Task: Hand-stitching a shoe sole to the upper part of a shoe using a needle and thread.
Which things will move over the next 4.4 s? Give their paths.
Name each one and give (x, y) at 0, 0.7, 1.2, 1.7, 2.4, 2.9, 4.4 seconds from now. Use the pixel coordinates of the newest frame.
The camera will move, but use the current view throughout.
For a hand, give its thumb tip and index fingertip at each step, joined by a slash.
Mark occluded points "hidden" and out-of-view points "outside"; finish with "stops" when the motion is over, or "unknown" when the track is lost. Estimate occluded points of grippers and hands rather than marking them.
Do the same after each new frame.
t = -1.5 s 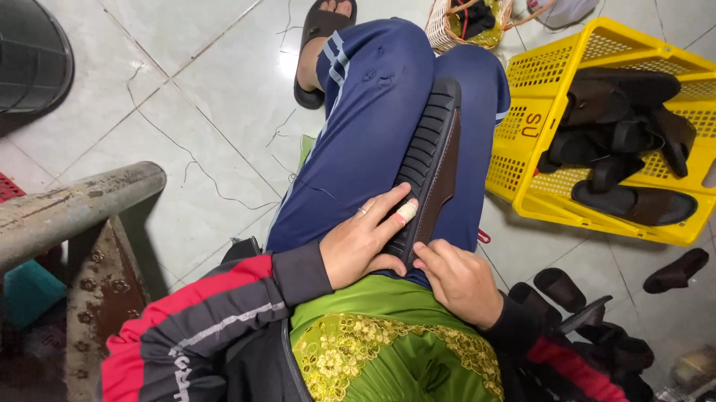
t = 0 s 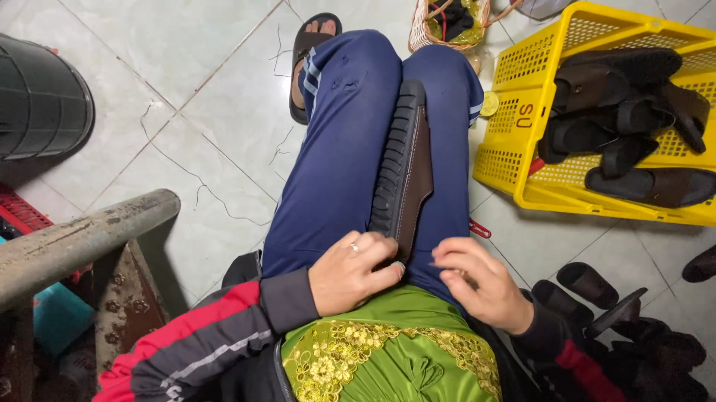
wooden-handled stitching awl: hidden (445, 286) (448, 280) (701, 272) (451, 298) (447, 279) hidden
thin stitching thread: hidden hidden hidden (432, 262) (404, 275) (403, 270) (308, 201)
left hand: (391, 279)/(399, 266) (407, 289)/(401, 282) (410, 299)/(401, 291) (381, 278)/(359, 265) (372, 234)/(389, 255) (343, 169)/(357, 185) (396, 277)/(393, 197)
right hand: (442, 280)/(435, 264) (427, 293)/(423, 289) (422, 289)/(417, 260) (715, 258)/(694, 264) (428, 301)/(414, 292) (425, 285)/(415, 280) (429, 267)/(407, 239)

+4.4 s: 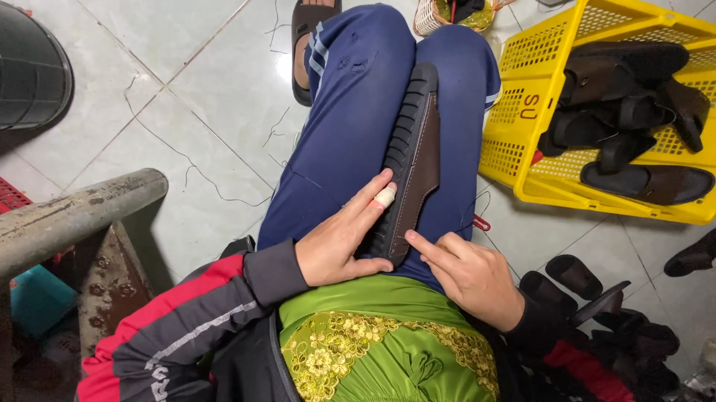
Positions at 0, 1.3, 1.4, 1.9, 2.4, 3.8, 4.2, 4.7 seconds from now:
brown sandal with black ribbed sole: (411, 165) (409, 172) (411, 170) (395, 167) (422, 171) (406, 173) (405, 175) (398, 179)
wooden-handled stitching awl: hidden hidden hidden (415, 244) hidden hidden (451, 284) (446, 269)
thin stitching thread: (305, 179) (305, 179) hidden hidden hidden hidden (402, 266) (393, 247)
left hand: (395, 268)/(395, 184) (388, 273)/(391, 202) (388, 273)/(390, 200) (376, 280)/(356, 274) (385, 243)/(390, 221) (378, 256)/(363, 220) (376, 224)/(398, 232) (358, 160)/(378, 178)
right hand: (428, 258)/(407, 229) (422, 258)/(401, 232) (415, 256)/(399, 229) (406, 250)/(412, 238) (445, 264)/(422, 236) (566, 230)/(569, 218) (428, 286)/(418, 272) (424, 269)/(414, 254)

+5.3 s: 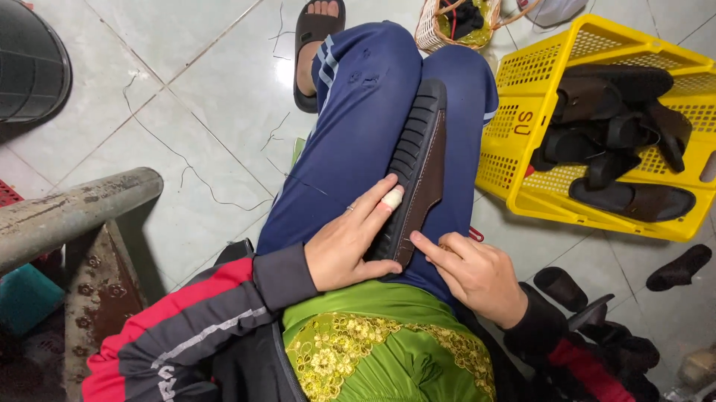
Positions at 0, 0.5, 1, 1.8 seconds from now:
brown sandal with black ribbed sole: (413, 176) (415, 184) (430, 179) (415, 190)
wooden-handled stitching awl: (441, 267) (436, 258) (430, 257) (422, 261)
left hand: (403, 270)/(401, 189) (390, 272)/(402, 198) (397, 265)/(406, 192) (382, 254)/(387, 242)
right hand: (432, 256)/(414, 234) (430, 264)/(414, 239) (425, 262)/(426, 242) (415, 268)/(418, 244)

